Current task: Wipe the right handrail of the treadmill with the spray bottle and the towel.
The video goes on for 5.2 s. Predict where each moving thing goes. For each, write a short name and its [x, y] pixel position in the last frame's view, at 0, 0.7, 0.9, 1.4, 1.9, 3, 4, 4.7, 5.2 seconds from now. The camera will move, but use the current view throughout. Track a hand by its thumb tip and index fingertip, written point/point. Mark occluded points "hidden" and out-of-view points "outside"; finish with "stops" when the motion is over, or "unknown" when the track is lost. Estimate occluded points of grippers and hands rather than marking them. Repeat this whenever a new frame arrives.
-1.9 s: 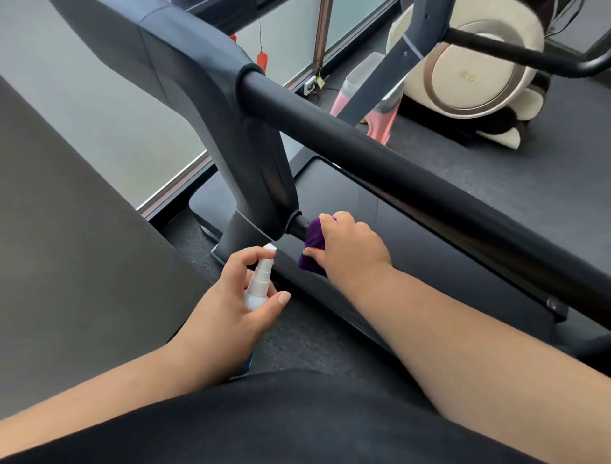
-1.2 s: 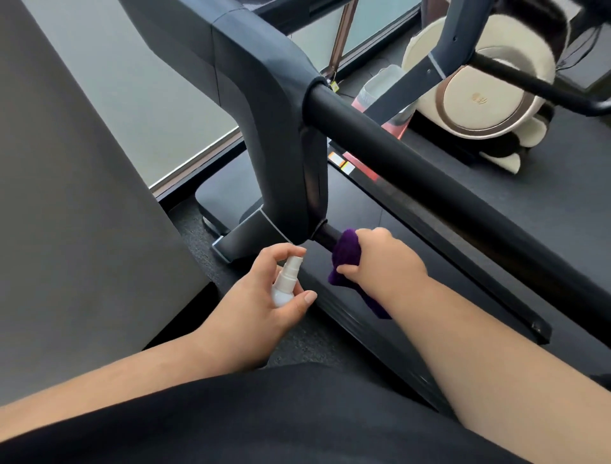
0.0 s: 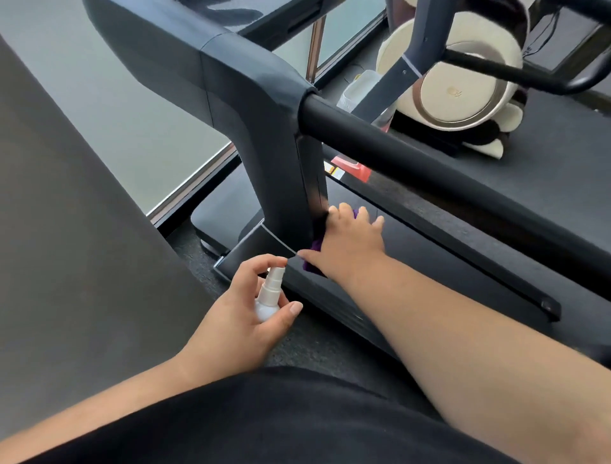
small spray bottle with blue label: [264, 311] [396, 349] [400, 359] [417, 375] [427, 385] [437, 393] [405, 359] [281, 260] [388, 309]
purple towel: [325, 247] [472, 311] [493, 321] [445, 296] [538, 314] [496, 340] [434, 293] [317, 238] [441, 304]
left hand: [300, 304]/[289, 261] [425, 354]/[441, 314] [431, 363]/[446, 321] [442, 383]/[461, 341] [456, 392]/[479, 351] [465, 396]/[489, 357] [422, 342]/[434, 311] [301, 261]/[312, 230] [409, 315]/[426, 278]
right hand: [299, 253]/[330, 222] [465, 334]/[481, 304] [490, 348]/[505, 319] [446, 322]/[457, 274] [531, 343]/[511, 305] [486, 327]/[501, 310] [412, 315]/[444, 258] [308, 237]/[333, 203] [430, 302]/[453, 280]

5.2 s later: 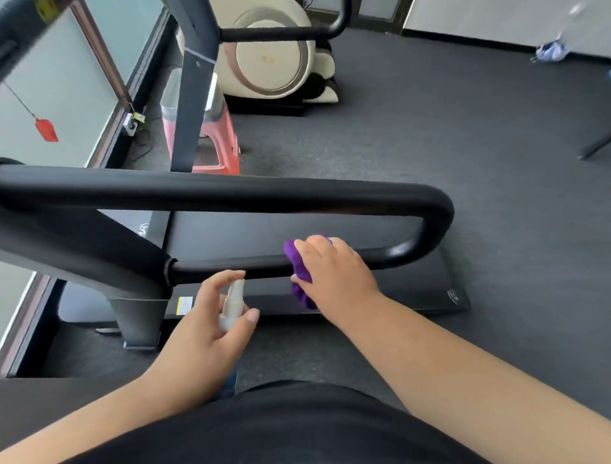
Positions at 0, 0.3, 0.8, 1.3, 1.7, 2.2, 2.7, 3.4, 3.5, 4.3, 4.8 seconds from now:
small spray bottle with blue label: [229, 320] [229, 337] [96, 371] [168, 305] [208, 273] [278, 267] [333, 257] [287, 298] [278, 308] [251, 321] [198, 350]
purple towel: [302, 272] [334, 268] [210, 266] [239, 346] [269, 361] [309, 352] [348, 344] [358, 258] [355, 251] [329, 264] [215, 270]
left hand: [255, 311]/[247, 274] [253, 331]/[251, 288] [137, 354]/[111, 312] [191, 292]/[183, 261] [212, 276]/[210, 252] [284, 270]/[284, 242] [339, 259]/[340, 232] [306, 289]/[298, 259] [296, 298]/[288, 266] [272, 312]/[262, 278] [222, 339]/[209, 303]
right hand: [292, 276]/[301, 246] [325, 276]/[333, 246] [186, 300]/[179, 259] [226, 347]/[217, 309] [253, 367]/[245, 322] [296, 358]/[290, 315] [340, 354]/[329, 313] [353, 267]/[355, 230] [351, 252]/[355, 226] [323, 282]/[331, 251] [210, 288]/[218, 257]

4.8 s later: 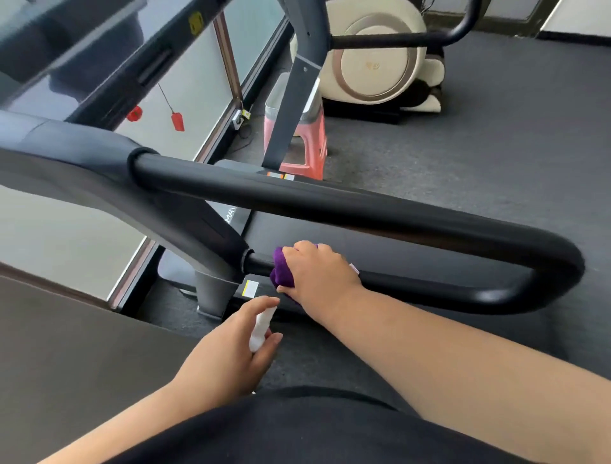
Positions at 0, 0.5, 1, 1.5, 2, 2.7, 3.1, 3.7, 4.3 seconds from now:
small spray bottle with blue label: [256, 342] [240, 344] [207, 336] [193, 331] [185, 326] [191, 311] [199, 312] [217, 311] [247, 321]
purple towel: [284, 269] [304, 277] [257, 269] [256, 262] [283, 265] [308, 268] [261, 263] [418, 297] [358, 278]
left hand: [278, 338]/[274, 300] [263, 337]/[254, 299] [232, 328]/[220, 292] [219, 323]/[206, 288] [209, 321]/[203, 284] [215, 313]/[216, 276] [220, 321]/[226, 281] [244, 323]/[248, 283] [267, 338]/[279, 300]
right hand: [277, 285]/[290, 257] [310, 298]/[307, 261] [257, 281]/[269, 256] [262, 267]/[267, 255] [280, 279]/[290, 263] [304, 278]/[314, 272] [271, 283]/[268, 257] [414, 297]/[428, 300] [374, 305]/[362, 289]

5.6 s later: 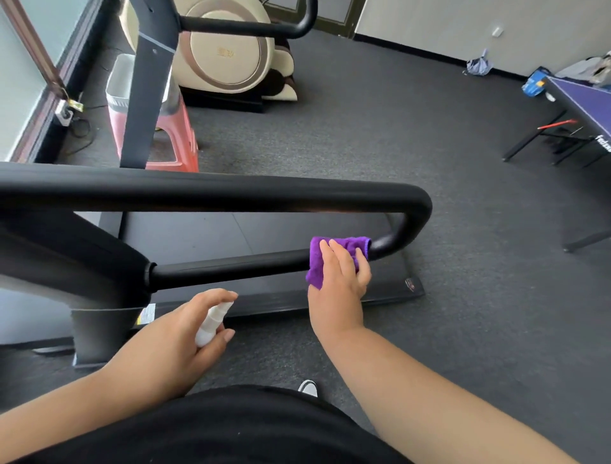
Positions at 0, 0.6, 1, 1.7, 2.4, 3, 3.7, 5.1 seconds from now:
small spray bottle with blue label: [205, 335] [193, 333] [155, 348] [82, 395] [195, 352] [166, 379] [96, 368] [196, 326]
purple towel: [334, 258] [360, 250] [310, 261] [183, 281] [345, 238] [272, 269] [253, 272] [339, 266]
left hand: [231, 340]/[237, 300] [218, 338]/[222, 298] [185, 351]/[189, 311] [121, 395]/[124, 341] [223, 351]/[222, 308] [195, 367]/[183, 323] [134, 357]/[125, 309] [229, 330]/[233, 289]
right hand: [312, 285]/[325, 245] [357, 275]/[361, 238] [288, 291]/[299, 249] [168, 315]/[155, 267] [359, 246]/[350, 242] [240, 251]/[257, 251] [234, 257]/[249, 257] [336, 277]/[331, 251]

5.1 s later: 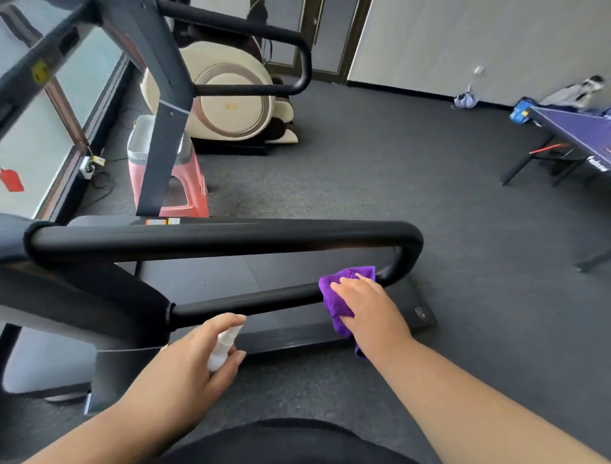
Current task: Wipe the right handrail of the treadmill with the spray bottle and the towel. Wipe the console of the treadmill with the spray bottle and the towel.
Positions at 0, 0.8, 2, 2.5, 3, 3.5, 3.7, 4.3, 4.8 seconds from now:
small spray bottle with blue label: [217, 359] [468, 343] [487, 213] [501, 203] [429, 163] [361, 88] [351, 67] [284, 27] [234, 7]
purple towel: [344, 298] [490, 332] [498, 217] [494, 179] [429, 145] [356, 72] [346, 51] [270, 12] outside
left hand: [245, 362]/[248, 323] [484, 314]/[473, 306] [479, 189]/[478, 183] [498, 176]/[484, 180] [428, 145]/[417, 132] [353, 77]/[340, 58] [343, 57]/[329, 37] [269, 16]/outside outside
right hand: [341, 309]/[335, 284] [472, 347]/[472, 303] [513, 201]/[464, 219] [484, 165]/[474, 164] [429, 153]/[415, 118] [354, 80]/[342, 51] [345, 59]/[328, 28] [271, 17]/outside [215, 3]/outside

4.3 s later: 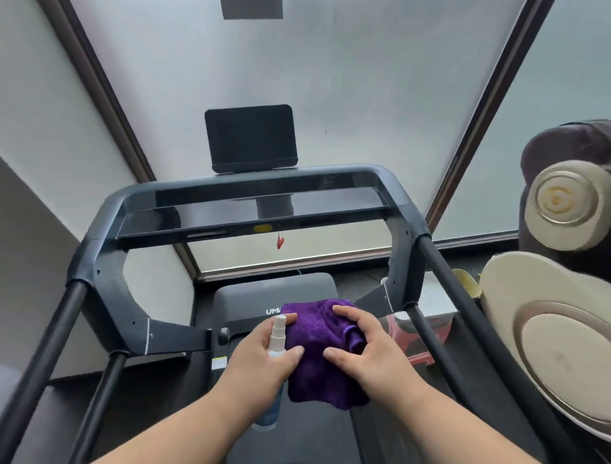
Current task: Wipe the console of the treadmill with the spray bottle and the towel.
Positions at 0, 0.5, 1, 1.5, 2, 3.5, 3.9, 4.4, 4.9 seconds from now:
small spray bottle with blue label: [272, 375] [254, 308] [209, 238] [230, 204] [236, 195] [108, 217] [96, 226] [89, 229] [79, 221]
purple towel: [322, 352] [294, 285] [241, 224] [253, 197] [265, 197] [183, 211] [177, 213] [148, 217] [145, 217]
left hand: [301, 351]/[300, 319] [276, 289]/[270, 262] [225, 226]/[224, 206] [242, 202]/[240, 183] [244, 193]/[241, 183] [112, 208]/[112, 197] [108, 214]/[96, 196] [101, 219]/[90, 202] [93, 213]/[83, 197]
right hand: [324, 355]/[333, 310] [296, 289]/[294, 254] [245, 228]/[248, 200] [256, 204]/[259, 176] [266, 202]/[268, 179] [162, 229]/[167, 209] [161, 235]/[164, 217] [132, 240]/[132, 215] [124, 237]/[129, 214]

